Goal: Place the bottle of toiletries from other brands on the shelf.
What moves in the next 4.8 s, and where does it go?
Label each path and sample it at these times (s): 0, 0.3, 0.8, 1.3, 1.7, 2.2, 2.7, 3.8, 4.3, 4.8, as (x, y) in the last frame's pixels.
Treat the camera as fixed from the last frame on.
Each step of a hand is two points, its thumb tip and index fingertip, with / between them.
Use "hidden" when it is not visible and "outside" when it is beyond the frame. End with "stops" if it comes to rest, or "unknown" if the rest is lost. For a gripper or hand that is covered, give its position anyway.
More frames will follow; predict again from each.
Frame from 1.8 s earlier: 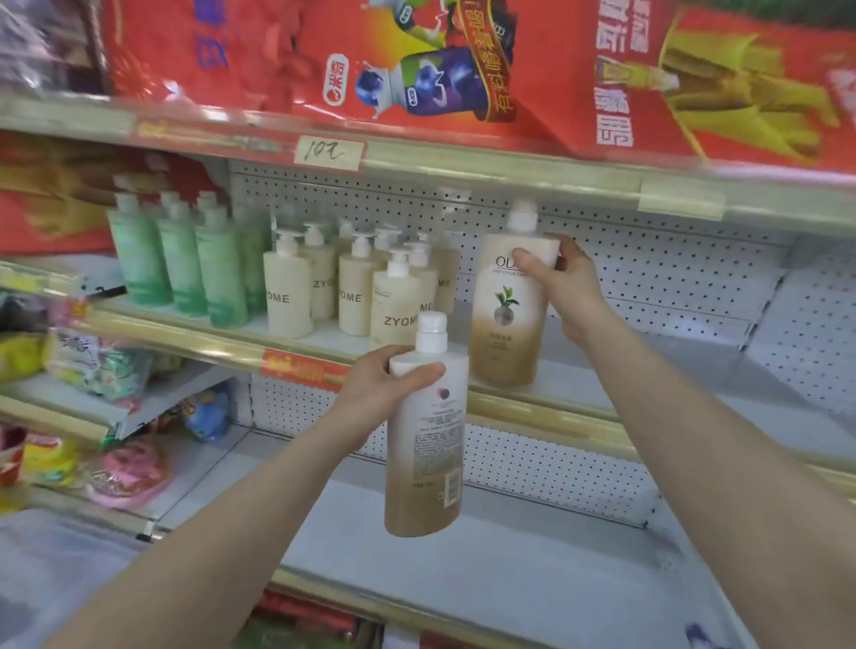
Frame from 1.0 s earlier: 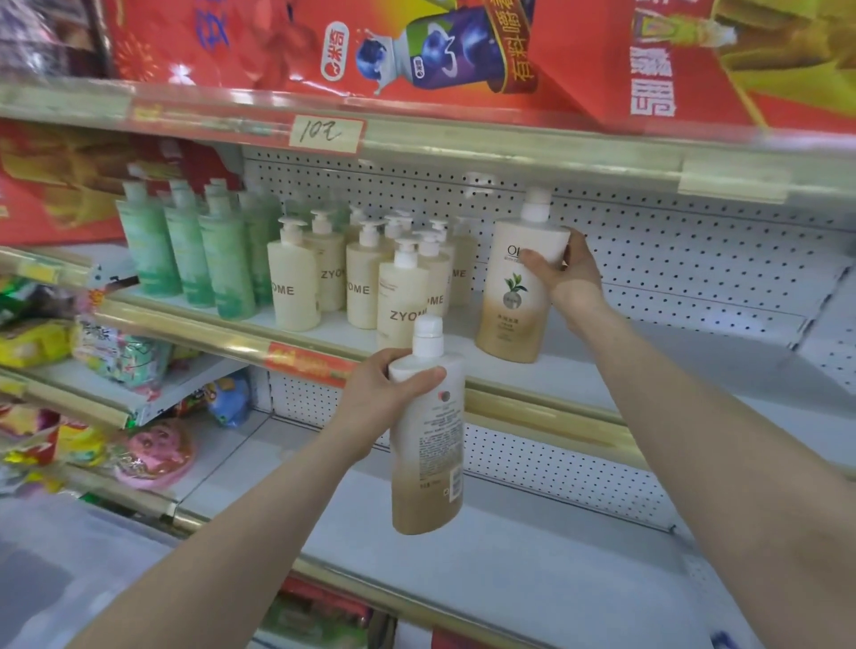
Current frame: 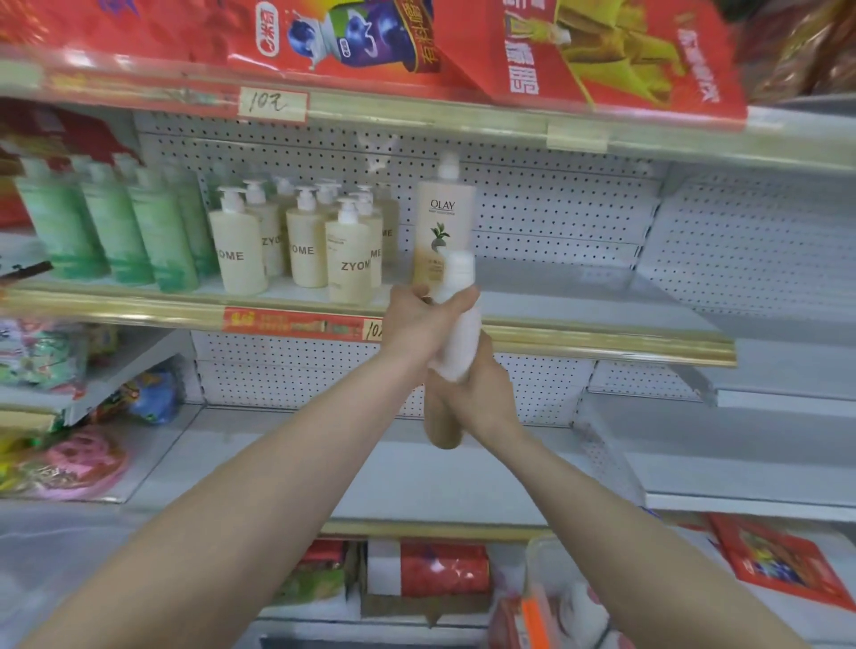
Olay pump bottle with green leaf picture: (443, 230) (443, 230) (443, 230) (443, 230) (443, 230) (473, 192) (470, 205) (471, 192) hidden hidden
Olay pump bottle with pink flower picture: (453, 351) (492, 349) (480, 258) (440, 242) (437, 243) (442, 238) (437, 240) (439, 241) (439, 241) hidden
left hand: (479, 288)/(435, 296) (398, 326)/(384, 317) (375, 298)/(331, 265) (368, 283)/(326, 260) (386, 267)/(361, 225) (461, 285)/(411, 245) (460, 288)/(403, 242) (425, 304)/(412, 276) (489, 375)/(485, 336) (586, 558)/(586, 518)
right hand: (421, 369)/(461, 336) (477, 342)/(486, 327) (467, 250)/(485, 225) (436, 233)/(449, 215) (467, 212)/(473, 204) (464, 224)/(457, 203) (457, 222)/(459, 198) (480, 219)/(481, 191) (575, 384)/(579, 351) (678, 600)/(677, 562)

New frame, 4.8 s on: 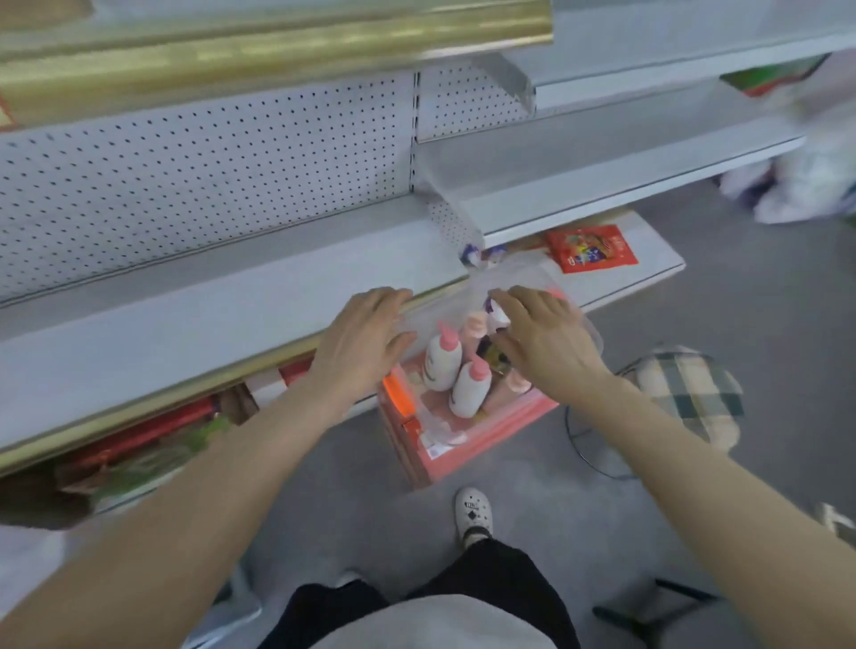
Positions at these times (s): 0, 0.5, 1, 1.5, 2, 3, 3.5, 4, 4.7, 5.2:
white Dove bottle with pink pump: (443, 359) (443, 359) (443, 359) (444, 355) (440, 362) (446, 317) (519, 314) (526, 322) (536, 310) (478, 283)
white Dove bottle with pink pump: (469, 388) (469, 388) (472, 380) (495, 359) (492, 356) (469, 391) (469, 391) (471, 399) (455, 333) (359, 313)
left hand: (410, 334)/(404, 294) (429, 382)/(421, 362) (433, 376)/(424, 357) (452, 363)/(438, 328) (454, 352)/(441, 334) (454, 278)/(436, 286) (441, 373)/(431, 343) (475, 407)/(467, 378) (456, 298)/(442, 301) (361, 268)/(344, 265)
right hand: (499, 335)/(498, 299) (473, 375)/(487, 359) (485, 361)/(497, 360) (521, 343)/(523, 330) (510, 340)/(510, 329) (435, 347)/(454, 299) (513, 319)/(537, 295) (523, 318)/(534, 298) (545, 291)/(538, 288) (494, 269)/(484, 252)

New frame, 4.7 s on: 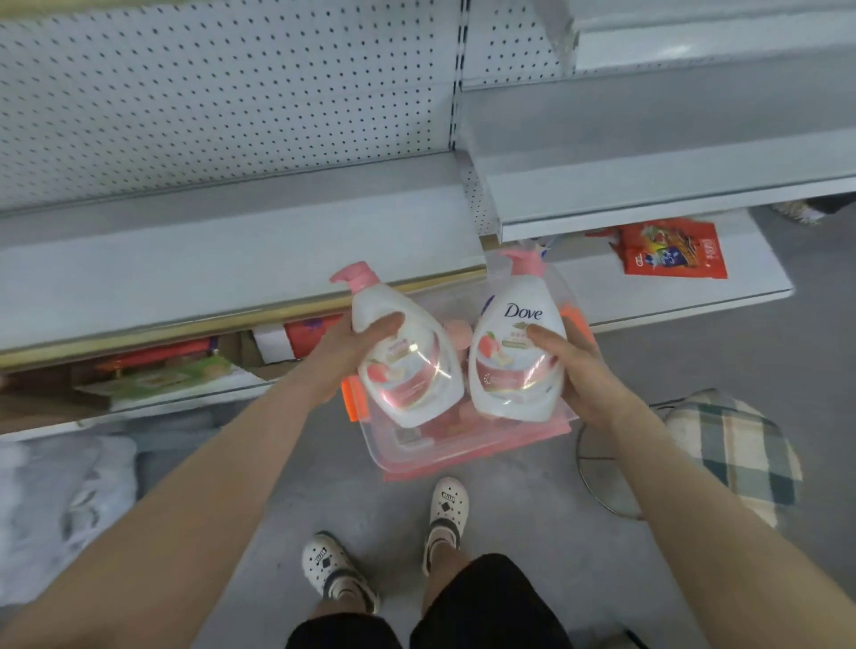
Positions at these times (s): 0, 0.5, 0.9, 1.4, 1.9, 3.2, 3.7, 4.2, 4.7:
white Dove bottle with pink pump: (518, 345) (377, 338) (107, 227) outside outside outside stops
white Dove bottle with pink pump: (404, 355) (204, 343) outside outside outside outside outside stops
left hand: (404, 318)/(399, 312) (191, 294)/(192, 278) outside outside outside outside outside (48, 40)/outside (357, 326)/(361, 268)
right hand: (524, 331)/(526, 319) (388, 325)/(399, 288) (87, 229)/(158, 144) outside outside outside outside (214, 18)/outside (482, 385)/(492, 328)

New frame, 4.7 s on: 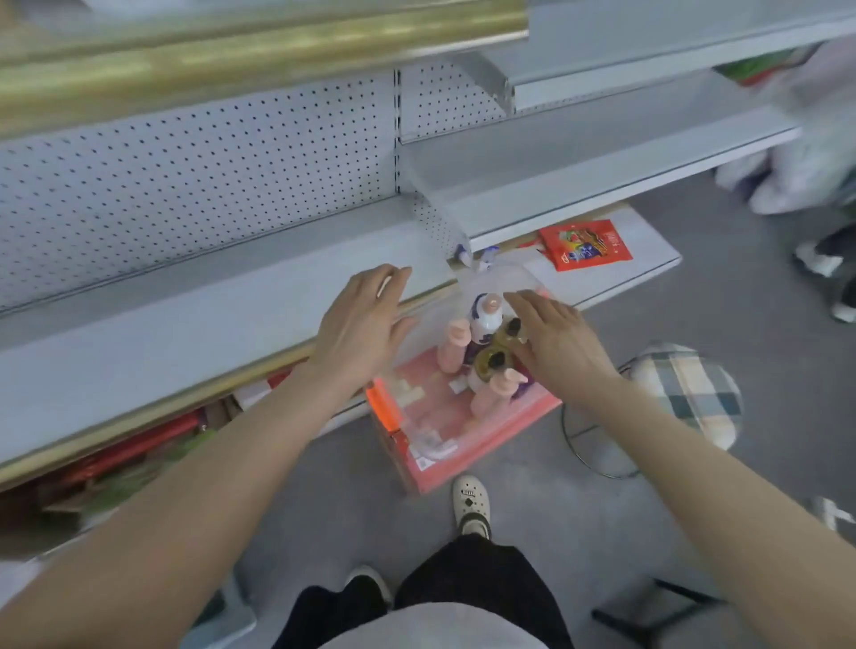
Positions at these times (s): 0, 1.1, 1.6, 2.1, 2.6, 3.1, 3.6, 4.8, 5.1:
slim pink pump bottle: (453, 347) (453, 343) (436, 350) (382, 334) (269, 283) (154, 101) outside outside outside
slim pink pump bottle: (495, 393) (499, 377) (491, 372) (507, 325) (467, 298) hidden outside outside outside
left hand: (410, 319)/(403, 272) (465, 355)/(457, 331) (451, 359)/(432, 340) (396, 317)/(379, 312) (281, 247)/(255, 233) outside outside outside outside
right hand: (514, 346)/(510, 299) (503, 391)/(493, 371) (493, 392)/(484, 367) (495, 293)/(488, 284) (376, 138)/(391, 132) outside outside outside outside

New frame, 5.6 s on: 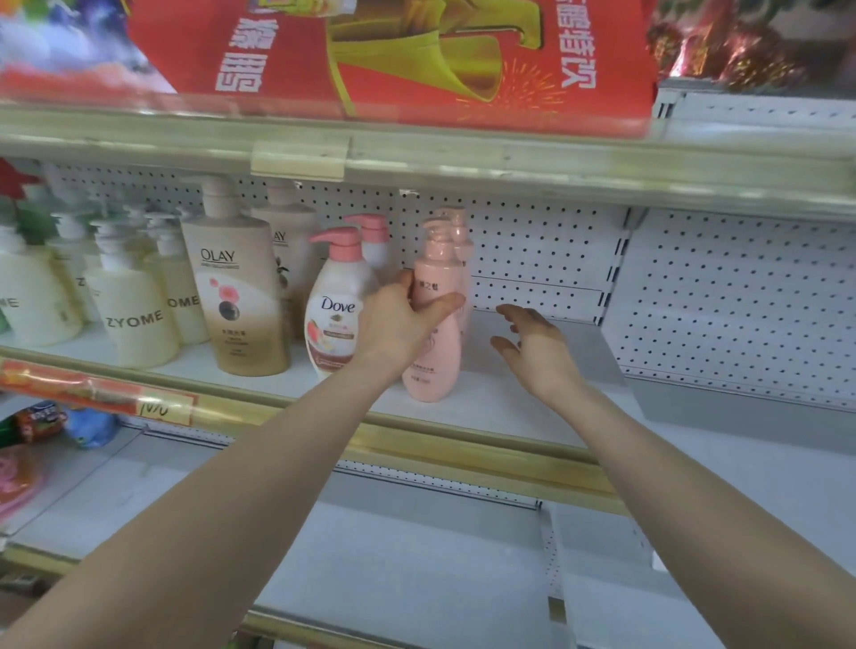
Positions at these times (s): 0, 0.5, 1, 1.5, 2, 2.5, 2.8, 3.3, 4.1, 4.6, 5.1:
yellow bottle with black pump and white label: outside outside outside outside outside outside outside outside outside outside (414, 584)
yellow bottle with black pump and white label: outside outside outside outside outside outside outside outside outside outside (566, 606)
left hand: (461, 294)/(430, 296) (451, 308)/(420, 310) (391, 426)/(384, 353) outside/(437, 564) outside outside outside outside outside outside (414, 624)/(399, 520)
right hand: (496, 338)/(500, 308) (506, 343)/(510, 312) (500, 429)/(516, 368) outside outside outside outside outside outside outside (540, 593)/(610, 526)

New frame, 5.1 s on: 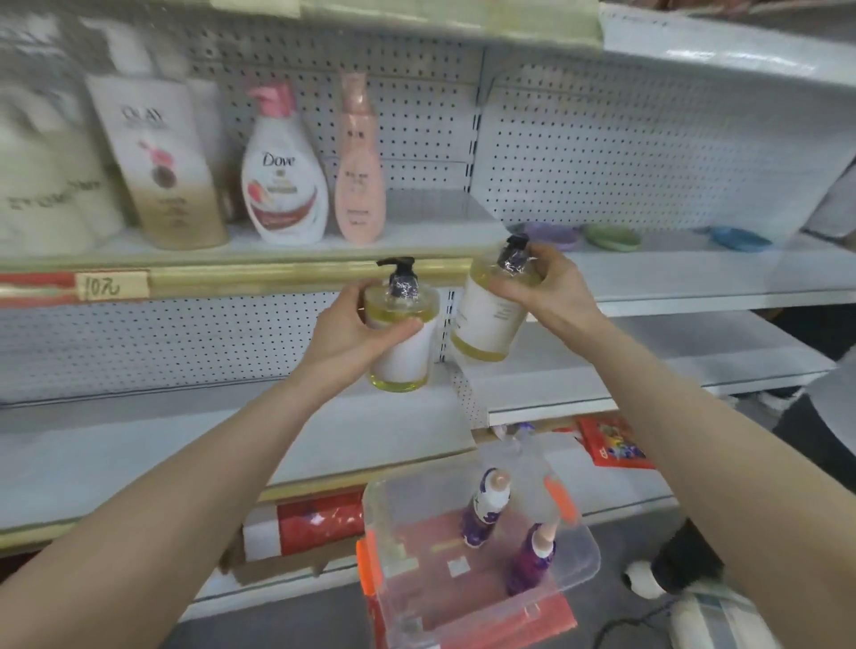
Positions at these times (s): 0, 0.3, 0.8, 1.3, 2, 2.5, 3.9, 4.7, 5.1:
yellow bottle with black pump and white label: (400, 335) (396, 290) (378, 252) (381, 258) (399, 259) (445, 187) (435, 208) (425, 201) (425, 201)
yellow bottle with black pump and white label: (492, 306) (472, 222) (440, 189) (439, 187) (435, 174) hidden (461, 122) stops
left hand: (417, 325)/(387, 284) (421, 276)/(377, 242) (401, 232)/(353, 206) (398, 239)/(360, 210) (420, 241)/(380, 212) (471, 165)/(415, 139) (412, 242)/(395, 228) (424, 244)/(410, 223) (421, 245)/(407, 225)
right hand: (483, 276)/(508, 253) (453, 203)/(477, 177) (420, 173)/(429, 162) (426, 186)/(451, 166) (429, 174)/(444, 156) (487, 167)/(478, 151) (427, 187)/(448, 160) (415, 187)/(434, 160) (417, 186)/(437, 160)

